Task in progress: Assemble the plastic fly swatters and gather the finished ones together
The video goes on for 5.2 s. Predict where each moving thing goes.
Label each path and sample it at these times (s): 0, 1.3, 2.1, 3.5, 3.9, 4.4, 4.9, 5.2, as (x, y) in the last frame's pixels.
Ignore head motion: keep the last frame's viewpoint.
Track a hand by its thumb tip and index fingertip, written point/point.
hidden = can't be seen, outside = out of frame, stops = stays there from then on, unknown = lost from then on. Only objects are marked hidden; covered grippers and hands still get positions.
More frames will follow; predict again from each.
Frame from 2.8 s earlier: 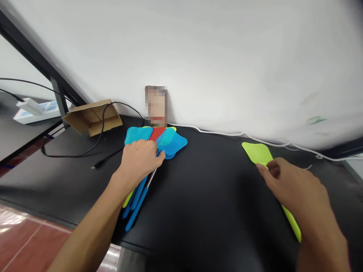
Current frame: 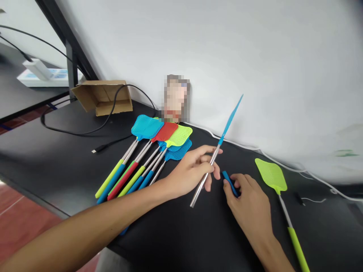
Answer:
blue mesh swatter head: (231, 119) (278, 159) (233, 167) stops
telescopic metal rod: (205, 177) (202, 199) (198, 205) (200, 155) (197, 151) (199, 152) (201, 153) (203, 154)
blue handle grip: (230, 184) (233, 188) (231, 187) (236, 183) (240, 191) (242, 194) stops
left hand: (217, 166)/(224, 154) (226, 174)/(223, 182) (211, 179)/(201, 175) (212, 150)/(204, 157) (207, 138)/(199, 152) (208, 138)/(200, 153) (209, 140)/(202, 156) (213, 145)/(207, 160)
right hand: (225, 180)/(229, 181) (279, 171)/(281, 183) (227, 184)/(236, 193) (231, 186)/(231, 185) (233, 191)/(235, 189) (234, 193)/(238, 190) stops

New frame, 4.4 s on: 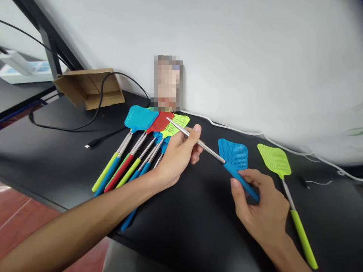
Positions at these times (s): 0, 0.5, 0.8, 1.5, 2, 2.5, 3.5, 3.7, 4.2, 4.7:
telescopic metal rod: (196, 141) (198, 142) (199, 143) (207, 152) (212, 149) (221, 169) (236, 181) (256, 182) (231, 177) (217, 170)
blue handle grip: (242, 181) (244, 182) (244, 183) (225, 187) (222, 190) (180, 218) (179, 215) (174, 217) (174, 219) (184, 219)
left hand: (204, 124)/(197, 141) (205, 127)/(198, 144) (210, 132)/(204, 148) (232, 166)/(218, 174) (219, 147)/(220, 157) (231, 165)/(220, 188) (247, 181)/(224, 199) (252, 192)/(225, 205) (240, 175)/(225, 195) (224, 158)/(222, 178)
right hand: (234, 180)/(238, 178) (236, 180)/(240, 178) (234, 180)/(239, 178) (223, 187)/(222, 187) (221, 184)/(217, 186) (229, 183)/(219, 191) (239, 176)/(231, 184) (295, 160)/(291, 168) (243, 172)/(231, 179) (223, 161)/(235, 161)

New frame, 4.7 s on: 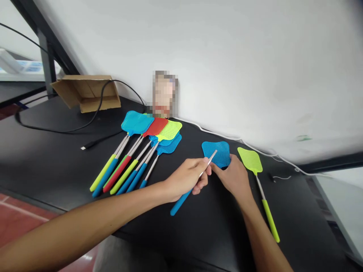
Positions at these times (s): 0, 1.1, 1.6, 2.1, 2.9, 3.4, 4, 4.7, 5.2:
blue mesh swatter head: (217, 153) (258, 145) (251, 148) (257, 172) (247, 136) (220, 124) (251, 159) stops
telescopic metal rod: (205, 167) (222, 171) (219, 172) (217, 170) (212, 155) (224, 162) (261, 183) (263, 186) (263, 186)
blue handle grip: (181, 201) (177, 202) (173, 204) (164, 173) (201, 190) (228, 203) (254, 212) (276, 219) (276, 219)
lime green mesh swatter head: (170, 130) (170, 130) (170, 130) (170, 130) (170, 130) (170, 130) (170, 130) (170, 130) (177, 127)
telescopic metal rod: (151, 153) (151, 153) (151, 153) (151, 153) (151, 153) (151, 153) (151, 153) (158, 150) (164, 148)
blue handle grip: (137, 177) (137, 177) (137, 177) (137, 177) (137, 177) (137, 177) (137, 177) (139, 184) (141, 190)
left hand: (211, 157)/(209, 173) (223, 176)/(219, 181) (222, 175)/(223, 183) (207, 173)/(216, 168) (209, 160)/(213, 160) (217, 168)/(219, 168) (213, 174)/(213, 180) (158, 144)/(149, 150) (161, 149)/(154, 159)
right hand: (210, 162)/(220, 161) (248, 160)/(246, 166) (244, 165)/(241, 171) (234, 173)/(243, 189) (230, 171)/(221, 172) (221, 172)/(222, 169) (265, 188)/(265, 193) (184, 175)/(184, 174) (192, 172)/(190, 176)

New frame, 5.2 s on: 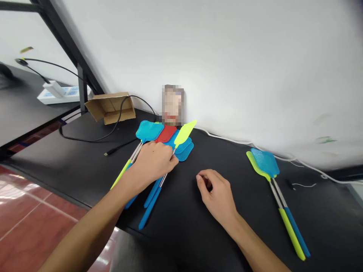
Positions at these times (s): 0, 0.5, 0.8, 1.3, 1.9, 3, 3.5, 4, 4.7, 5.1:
lime green mesh swatter head: (185, 133) (204, 113) (194, 111) (197, 116) (215, 113) (232, 138) (244, 158) (270, 153) (224, 161) (224, 161)
telescopic metal rod: (172, 153) (206, 144) (203, 143) (206, 154) (217, 164) (202, 180) (198, 194) (197, 181) (200, 175) (212, 181)
blue handle grip: (153, 192) (208, 183) (212, 183) (213, 192) (221, 195) (228, 171) (221, 194) (221, 194) (210, 184) (219, 178)
left hand: (170, 154)/(164, 163) (210, 137)/(209, 145) (204, 134)/(204, 143) (210, 146)/(208, 157) (226, 168)/(225, 177) (217, 172)/(219, 163) (227, 175)/(218, 189) (210, 157)/(210, 164) (207, 162)/(208, 154) (211, 171)/(209, 173)
right hand: (200, 176)/(198, 180) (193, 193)/(183, 192) (167, 191)/(158, 188) (224, 181)/(208, 176) (220, 189)/(218, 208) (225, 175)/(225, 168) (234, 172)/(233, 184) (268, 160)/(274, 172) (207, 186)/(214, 192) (217, 181)/(225, 191)

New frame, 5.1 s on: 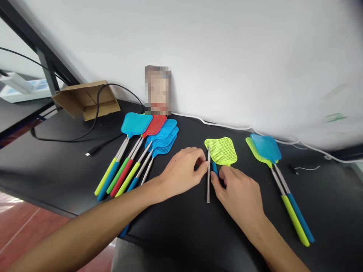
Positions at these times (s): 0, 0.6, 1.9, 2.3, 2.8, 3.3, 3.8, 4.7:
telescopic metal rod: (208, 175) (202, 173) (189, 137) (190, 137) (197, 145) (196, 146) (197, 147) (213, 157)
blue handle grip: (216, 172) (214, 175) (223, 173) (226, 173) (224, 175) (221, 177) (209, 174) (170, 200)
left hand: (207, 163)/(204, 166) (209, 171)/(194, 176) (194, 134)/(192, 141) (196, 134)/(195, 141) (212, 150)/(212, 160) (215, 152)/(212, 164) (215, 156)/(210, 169) (215, 160)/(216, 171)
right hand: (215, 173)/(223, 183) (212, 176)/(221, 182) (220, 175)/(222, 171) (223, 175)/(225, 171) (219, 177)/(222, 171) (216, 178)/(219, 175) (211, 179)/(211, 184) (226, 151)/(232, 147)

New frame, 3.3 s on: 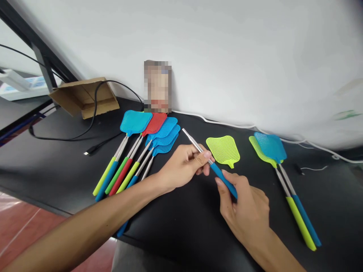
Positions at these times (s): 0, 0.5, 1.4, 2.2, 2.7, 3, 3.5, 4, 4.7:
telescopic metal rod: (197, 146) (198, 147) (215, 157) (229, 167) (258, 171) (275, 175) (241, 170) (219, 172) (217, 173)
blue handle grip: (225, 180) (214, 177) (174, 200) (170, 200) (163, 194) (160, 194) (162, 197) (166, 199) (165, 204)
left hand: (218, 152)/(214, 165) (218, 156)/(212, 170) (217, 161)/(218, 171) (226, 172)/(216, 188) (225, 183)/(211, 197) (226, 191)/(209, 201) (221, 182)/(210, 195) (221, 175)/(214, 190) (223, 171)/(221, 187)
right hand: (218, 179)/(221, 175) (213, 180)/(213, 184) (229, 151)/(235, 146) (255, 150)/(250, 157) (324, 153)/(327, 156) outside (292, 149)/(286, 156) (235, 163)/(226, 169) (224, 166)/(220, 175)

